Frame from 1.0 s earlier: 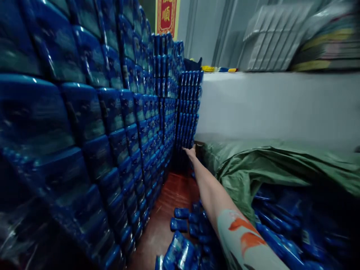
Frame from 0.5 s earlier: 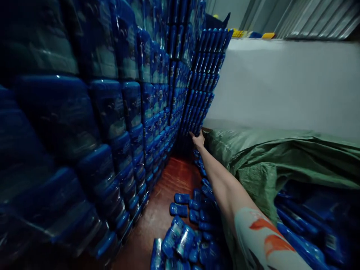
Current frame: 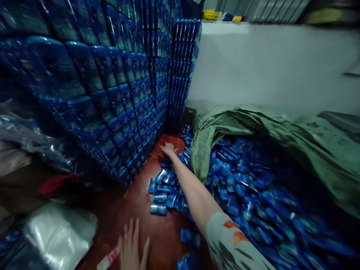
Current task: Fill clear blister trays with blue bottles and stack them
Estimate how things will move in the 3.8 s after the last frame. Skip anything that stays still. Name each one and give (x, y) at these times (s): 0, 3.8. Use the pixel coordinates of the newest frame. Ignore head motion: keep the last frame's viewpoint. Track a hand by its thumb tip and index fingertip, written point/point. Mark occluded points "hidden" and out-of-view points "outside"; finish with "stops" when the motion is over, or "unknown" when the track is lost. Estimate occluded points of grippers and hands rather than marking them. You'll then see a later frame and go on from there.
green woven sack: (270, 154) (277, 160)
right hand: (162, 145)/(166, 143) outside

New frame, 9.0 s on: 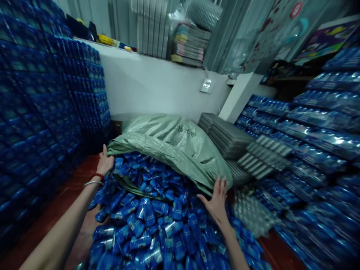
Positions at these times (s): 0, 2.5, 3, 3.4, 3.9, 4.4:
green woven sack: (169, 149) (165, 148) (167, 145) (165, 145) (163, 144) (170, 145)
left hand: (116, 150)/(114, 150) (180, 136)/(182, 130) (182, 138)/(190, 132) (180, 124)/(177, 128) (177, 121)/(176, 122) (177, 127)/(175, 129)
right hand: (202, 189)/(218, 176) (198, 121)/(196, 121) (229, 185)/(231, 178) (227, 166)/(224, 168) (223, 163)/(221, 164) (221, 161)/(219, 162)

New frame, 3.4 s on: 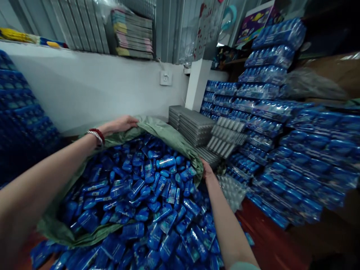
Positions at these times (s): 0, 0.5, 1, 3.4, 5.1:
green woven sack: (127, 154) (125, 152) (136, 151) (117, 149) (127, 150)
left hand: (137, 126)/(136, 131) (134, 123)/(135, 124) (135, 130)/(133, 132) (65, 183)/(69, 180) outside
right hand: (196, 156)/(195, 159) (193, 153)/(192, 155) (192, 152)/(190, 153) (77, 140)/(79, 141) (239, 224)/(242, 207)

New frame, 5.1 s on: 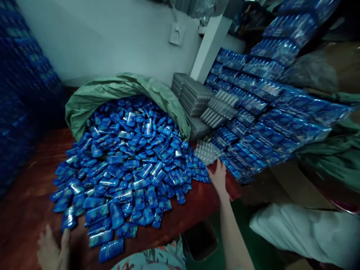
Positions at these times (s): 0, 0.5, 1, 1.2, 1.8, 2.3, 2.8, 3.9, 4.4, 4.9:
clear blister trays: (207, 152) (208, 152) (149, 178) outside outside outside outside (5, 264) outside outside
left hand: (73, 227)/(54, 220) (119, 253)/(99, 230) outside/(84, 252) outside outside outside outside/(34, 255) outside/(18, 247) outside/(9, 256) outside/(11, 258)
right hand: (209, 169)/(214, 160) (210, 158)/(208, 156) (146, 236)/(145, 231) outside outside outside outside (38, 266)/outside outside outside

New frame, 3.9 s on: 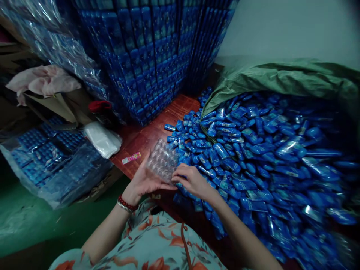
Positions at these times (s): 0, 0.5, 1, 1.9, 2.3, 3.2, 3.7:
clear blister trays: (163, 161) (157, 162) (157, 166) (150, 150) (152, 142) (152, 142) (163, 143)
left hand: (152, 152)/(170, 158) (146, 153)/(163, 158) (145, 157)/(161, 159) (151, 162)/(141, 148) (149, 157)/(133, 145) (161, 175)/(145, 154) (166, 174)/(154, 150)
right hand: (172, 178)/(171, 183) (166, 184)/(167, 188) (167, 182)/(167, 186) (160, 161)/(158, 164) (177, 140)/(174, 143) (148, 168)/(148, 165) (161, 168)/(156, 164)

